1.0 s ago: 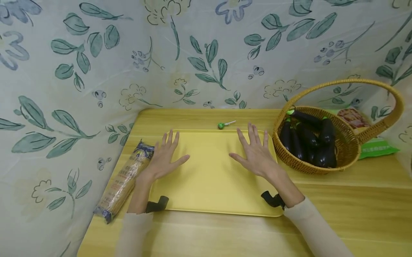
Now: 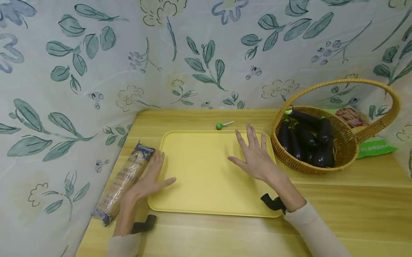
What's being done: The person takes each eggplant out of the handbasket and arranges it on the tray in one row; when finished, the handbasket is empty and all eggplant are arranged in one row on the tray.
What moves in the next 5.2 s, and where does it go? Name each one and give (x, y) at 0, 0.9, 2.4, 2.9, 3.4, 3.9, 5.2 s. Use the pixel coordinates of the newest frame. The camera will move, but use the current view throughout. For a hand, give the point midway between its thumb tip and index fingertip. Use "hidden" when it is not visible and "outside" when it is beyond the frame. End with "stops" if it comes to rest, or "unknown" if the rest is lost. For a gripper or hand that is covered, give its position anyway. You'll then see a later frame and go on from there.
dark purple eggplant with green stem: (324, 131) (324, 131) (324, 125) (322, 130) (319, 144) (273, 151) (171, 154)
left hand: (171, 165) (166, 176) (160, 188) stops
right hand: (237, 145) (281, 138) (335, 126) (334, 133) (337, 150) (291, 156) (175, 160)

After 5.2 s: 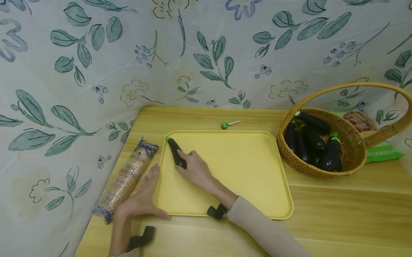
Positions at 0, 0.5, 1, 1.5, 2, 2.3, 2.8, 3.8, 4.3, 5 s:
dark purple eggplant with green stem: (176, 153) (169, 155) stops
right hand: (180, 159) (173, 157) (170, 156) (169, 157) (180, 154) (213, 145) (291, 126) (317, 133) (315, 135) (325, 134)

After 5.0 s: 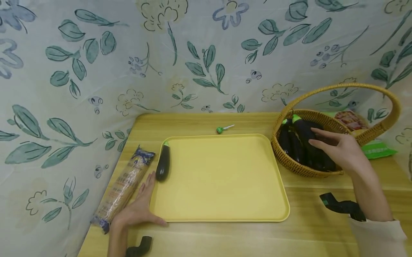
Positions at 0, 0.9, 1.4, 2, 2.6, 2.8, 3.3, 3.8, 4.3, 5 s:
dark purple eggplant with green stem: (308, 136) (295, 150) (254, 148) (194, 154) (177, 161) stops
right hand: (315, 135) (303, 149) (259, 148) (198, 154) (179, 160) (179, 161) (178, 162) (186, 158) (230, 148) (322, 135)

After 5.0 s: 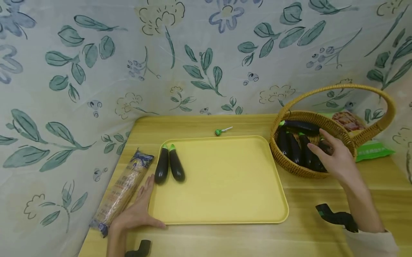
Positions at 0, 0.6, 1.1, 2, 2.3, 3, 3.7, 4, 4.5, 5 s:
dark purple eggplant with green stem: (323, 148) (323, 151) (322, 150) (318, 146) (311, 155) (275, 159) (214, 158) (195, 161) (187, 162) (186, 164)
right hand: (319, 135) (330, 143) (329, 144) (322, 139) (314, 146) (276, 149) (213, 151) (194, 155) (186, 155) (186, 157)

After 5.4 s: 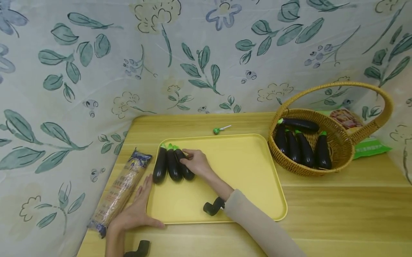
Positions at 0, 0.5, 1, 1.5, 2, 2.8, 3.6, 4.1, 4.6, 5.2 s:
slender dark purple eggplant with green stem: (301, 125) (301, 125) (301, 125) (301, 125) (298, 124) (297, 127) (305, 133) (303, 145) (258, 157) (212, 155)
right hand: (184, 155) (196, 152) (232, 148) (299, 129) (308, 121) (302, 128) (310, 131) (311, 144) (259, 154) (212, 153)

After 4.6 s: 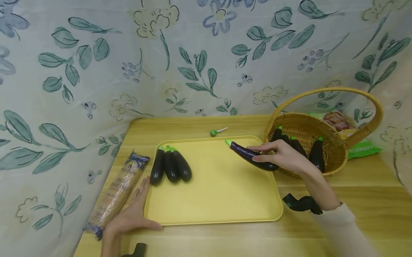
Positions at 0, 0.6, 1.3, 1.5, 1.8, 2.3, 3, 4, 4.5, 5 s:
slender dark purple eggplant with green stem: (253, 156) (208, 156) (193, 157) (192, 159) (192, 159) (192, 160) (193, 160) (194, 161) (195, 160) (193, 162)
right hand: (255, 154) (209, 154) (194, 156) (193, 156) stops

